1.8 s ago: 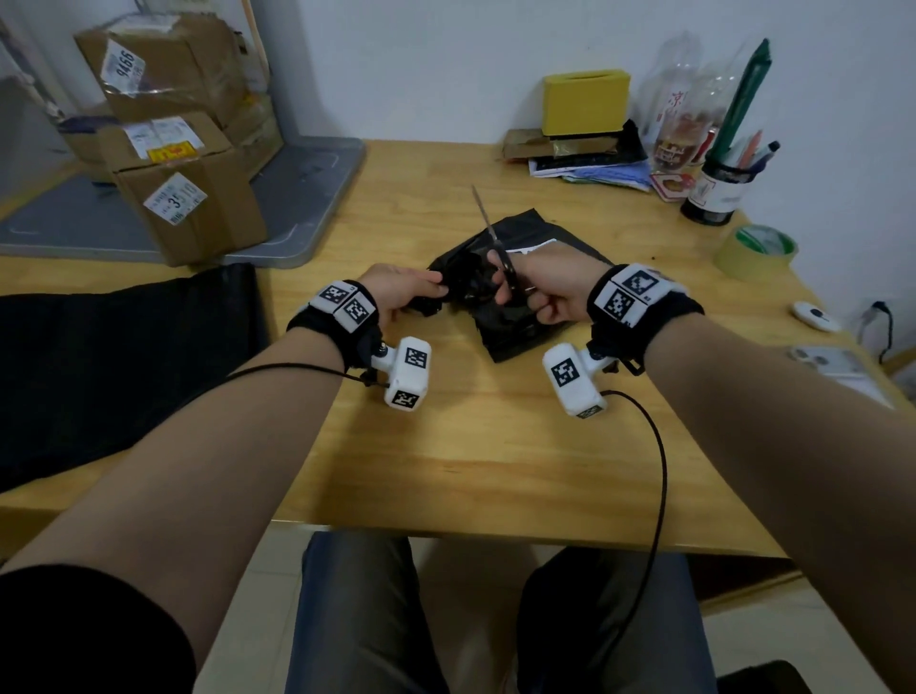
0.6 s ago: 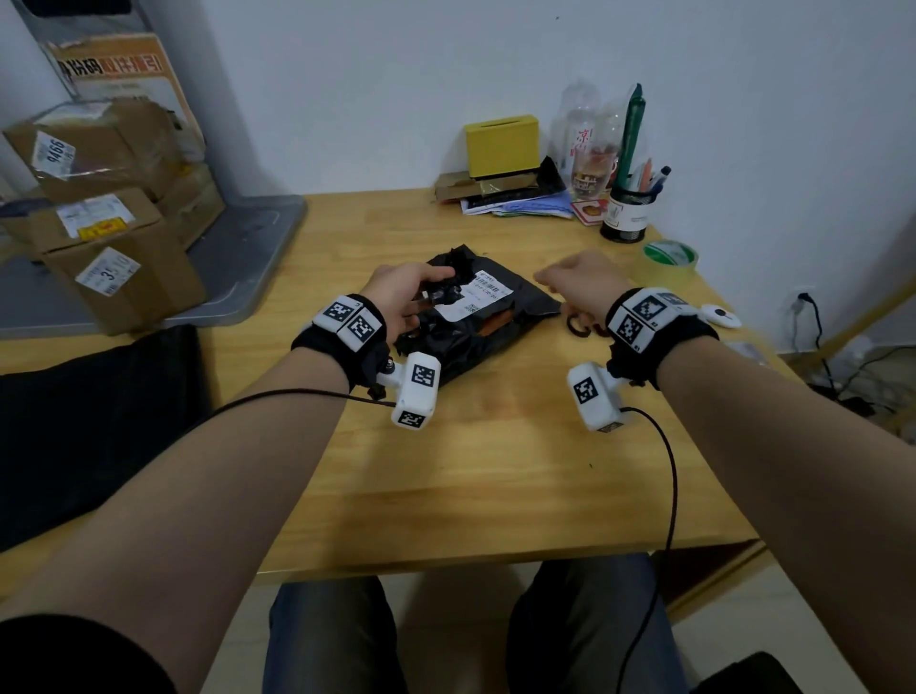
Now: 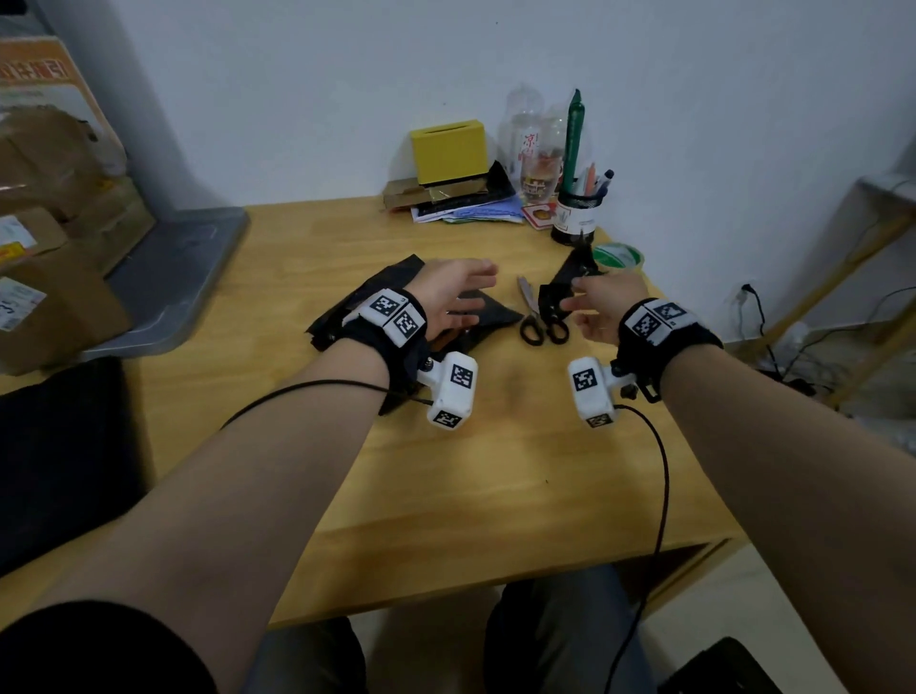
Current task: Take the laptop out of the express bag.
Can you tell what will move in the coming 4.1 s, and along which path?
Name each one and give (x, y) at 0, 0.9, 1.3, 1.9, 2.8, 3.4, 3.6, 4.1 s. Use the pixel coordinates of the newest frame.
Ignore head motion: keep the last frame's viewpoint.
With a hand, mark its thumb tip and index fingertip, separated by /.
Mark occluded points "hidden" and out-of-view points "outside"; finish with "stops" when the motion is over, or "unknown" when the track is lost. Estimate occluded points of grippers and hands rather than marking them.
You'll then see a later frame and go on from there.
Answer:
crumpled black express bag: (394, 301) (393, 331) (327, 336) (316, 339) (329, 334) (324, 335) (317, 323) (330, 305)
black plastic strip: (568, 279) (585, 296) stops
brown leather notebook: hidden hidden hidden (336, 370) (336, 370) (323, 362) (323, 354) (361, 331)
white shipping label: (411, 310) (396, 309) (321, 319) (320, 314) (329, 308) (325, 310) (313, 298) (308, 297)
left hand: (490, 264)/(501, 274) (350, 317)/(348, 330) (299, 349)/(297, 353) (330, 338)/(327, 332) (338, 329)/(333, 325) (320, 324)/(317, 325) (312, 323)/(308, 322) (284, 298)/(276, 294)
right hand: (578, 287)/(574, 296) (424, 323)/(435, 335) (362, 314)/(372, 319) (365, 370)/(375, 382) (400, 350)/(409, 357) (361, 347)/(385, 357) (353, 323)/(370, 335) (367, 295)/(387, 283)

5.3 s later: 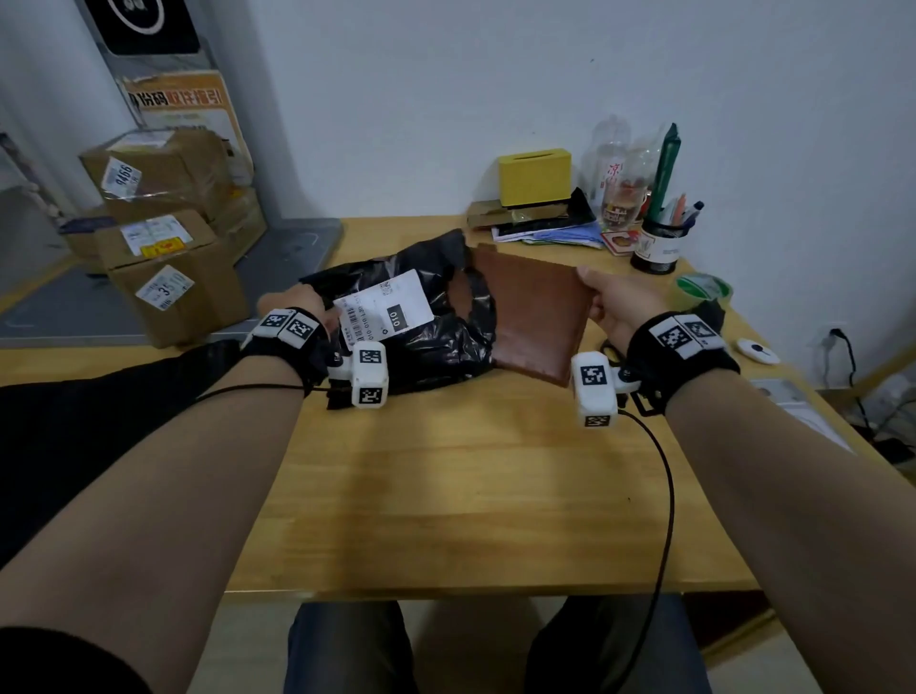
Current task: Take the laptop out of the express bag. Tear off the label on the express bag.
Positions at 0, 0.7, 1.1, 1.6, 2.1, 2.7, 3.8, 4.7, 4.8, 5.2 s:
crumpled black express bag: (408, 318) (420, 319) (430, 321) (413, 322) (399, 344) (416, 356) (433, 375) (424, 360) (425, 359) (437, 339)
brown leather notebook: (527, 312) (556, 273) (561, 278) (555, 284) stops
white shipping label: (384, 308) (402, 314) (420, 316) (401, 314) (385, 328) (405, 336) (439, 357) (421, 363) (424, 361) (434, 329)
left hand: (307, 279)/(306, 291) (401, 277)/(407, 284) (444, 285)/(446, 281) (403, 299)/(407, 302) (360, 346)/(361, 347) (413, 355)/(415, 356) (413, 358)/(410, 362) (417, 390)/(386, 390) (428, 392)/(390, 385) (410, 351)/(404, 348)
right hand: (577, 271)/(590, 283) (600, 292)/(596, 288) (589, 297)/(592, 298) (525, 308)/(527, 308) (455, 353)/(464, 370) (442, 317)/(442, 325) (461, 377)/(455, 381) (428, 391)/(428, 385) (430, 387)/(427, 382) (423, 360)/(426, 348)

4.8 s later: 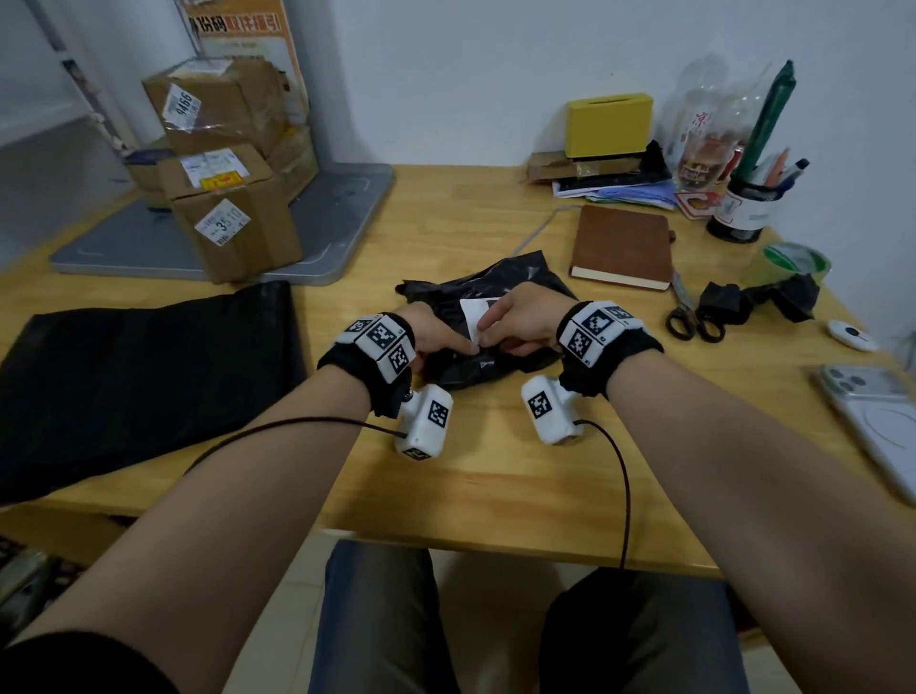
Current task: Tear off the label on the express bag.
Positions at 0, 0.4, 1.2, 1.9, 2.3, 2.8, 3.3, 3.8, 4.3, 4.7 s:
crumpled black express bag: (479, 315) (493, 294) (494, 250) (495, 263) (498, 268) (495, 269) (493, 268) (482, 251) (490, 229) (485, 230)
white shipping label: (478, 316) (491, 283) (509, 234) (499, 249) (498, 250) (496, 255) (496, 255) (498, 254) (497, 239) (498, 242)
left hand: (480, 349)/(440, 339) (464, 306)/(457, 302) (486, 246)/(487, 258) (480, 260)/(483, 269) (475, 262)/(476, 268) (474, 256)/(474, 267) (475, 265)/(468, 271) (466, 253)/(458, 253) (474, 252)/(474, 253) (465, 248)/(460, 251)
right hand: (482, 344)/(479, 339) (477, 315)/(480, 303) (496, 255)/(499, 270) (485, 270)/(483, 275) (490, 269)/(486, 273) (493, 265)/(489, 271) (498, 267)/(497, 270) (493, 248)/(489, 250) (484, 249)/(484, 254) (500, 246)/(498, 249)

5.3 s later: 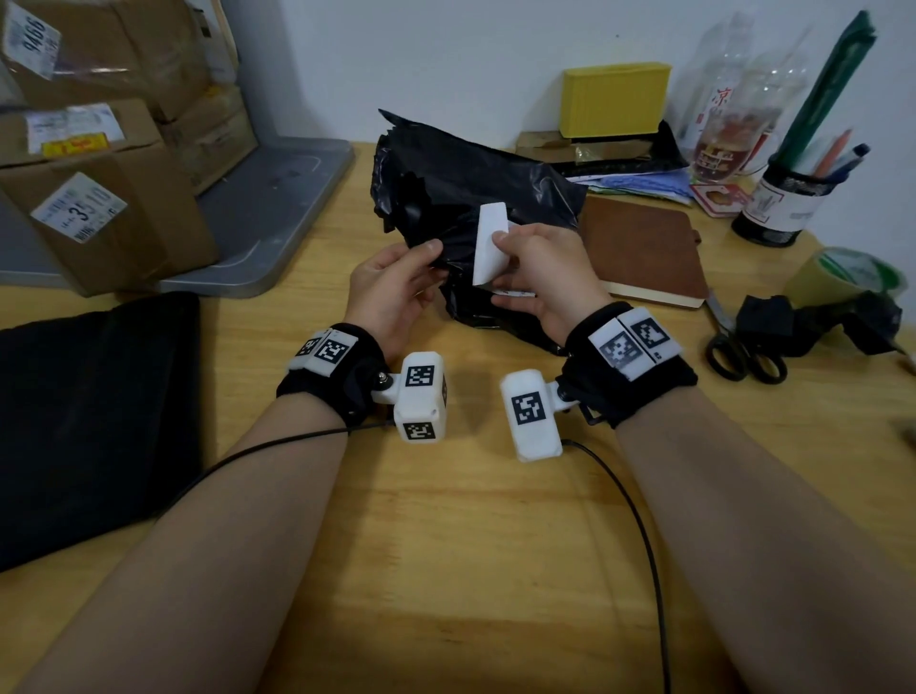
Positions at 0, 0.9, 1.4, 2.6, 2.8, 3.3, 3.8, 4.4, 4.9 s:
crumpled black express bag: (472, 217) (476, 226) (477, 220) (451, 239) (452, 231) (476, 233) (486, 246) (473, 262) (452, 278)
white shipping label: (491, 243) (526, 254) (563, 267) (619, 280) (635, 273) (672, 272) (669, 280) (664, 292) (676, 294)
left hand: (440, 248)/(433, 250) (442, 269)/(441, 269) (432, 270)/(431, 271) (390, 281)/(386, 280) (390, 279)/(386, 279) (415, 278)/(410, 280) (435, 287)/(427, 291) (421, 303)/(436, 308) (403, 283)/(393, 293)
right hand: (496, 235)/(494, 238) (536, 239)/(537, 252) (589, 245)/(588, 261) (677, 259)/(671, 277) (699, 255)/(691, 266) (740, 255)/(740, 269) (725, 272)/(718, 278) (737, 276)/(719, 282) (685, 261)/(674, 271)

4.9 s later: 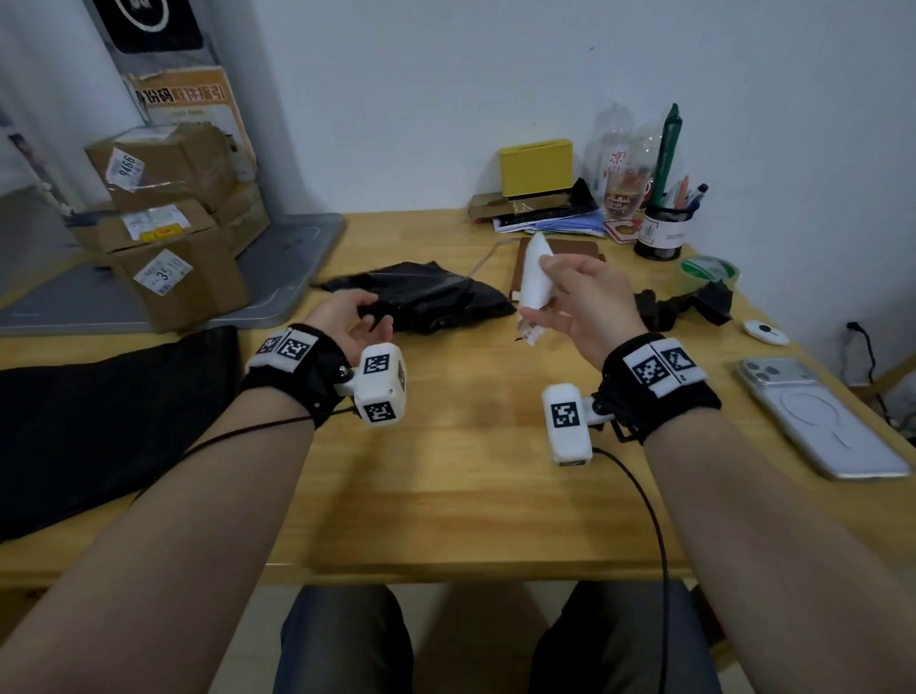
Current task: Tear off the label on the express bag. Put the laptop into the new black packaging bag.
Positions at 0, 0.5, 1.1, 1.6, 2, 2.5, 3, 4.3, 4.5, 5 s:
crumpled black express bag: (418, 296) (418, 296) (418, 296) (418, 296) (418, 296) (418, 296) (418, 296) (440, 300) (456, 281) (655, 248)
white shipping label: (535, 283) (484, 431) (459, 534) (472, 547) (478, 546) (479, 542) stops
left hand: (379, 298)/(374, 307) (471, 373)/(484, 376) (457, 482)/(438, 461) (452, 477)/(438, 468) (451, 520)/(458, 482) (447, 558)/(444, 465) (447, 450)/(435, 441) (422, 319)/(424, 317) (447, 304)/(460, 289) (581, 250)/(585, 240)
right hand: (540, 264)/(539, 272) (492, 441)/(499, 442) (469, 573)/(475, 569) (481, 542)/(480, 567) (500, 564)/(487, 499) (509, 577)/(506, 465) (509, 480)/(515, 455) (441, 314)/(453, 330) (462, 307)/(491, 305) (656, 269)/(673, 280)

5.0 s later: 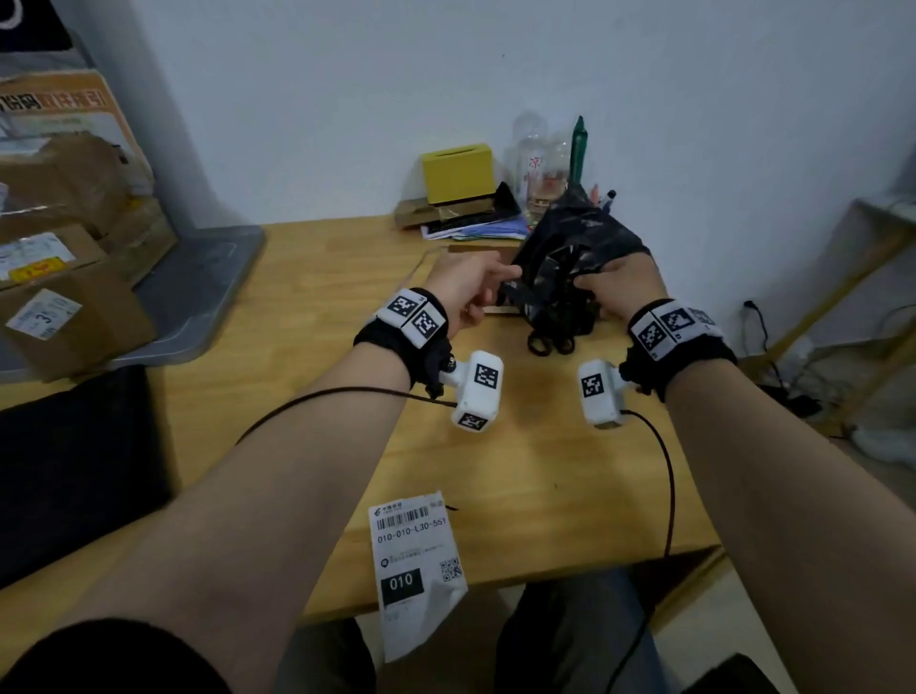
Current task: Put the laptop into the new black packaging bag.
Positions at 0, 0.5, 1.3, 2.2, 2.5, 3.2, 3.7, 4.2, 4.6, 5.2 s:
crumpled black express bag: (570, 260) (603, 277) (591, 287) stops
flat black packaging bag: (72, 465) (72, 465) outside outside (150, 443) (171, 445) stops
left hand: (499, 271)/(503, 259) (454, 280)/(464, 277) (218, 416)/(164, 417) (174, 406)/(184, 388) (325, 387)/(328, 379) (366, 400)/(360, 383) (350, 406)/(351, 400) (345, 410)/(346, 403) (348, 415)/(347, 409) (344, 385)/(348, 385)
right hand: (571, 282)/(586, 292) (535, 271)/(540, 285) (284, 355)/(301, 361) (276, 357)/(293, 364) (328, 352)/(343, 360) (367, 371)/(383, 379) (352, 400)/(370, 415) (353, 400)/(369, 414) (357, 406)/(372, 414) (330, 371)/(360, 398)

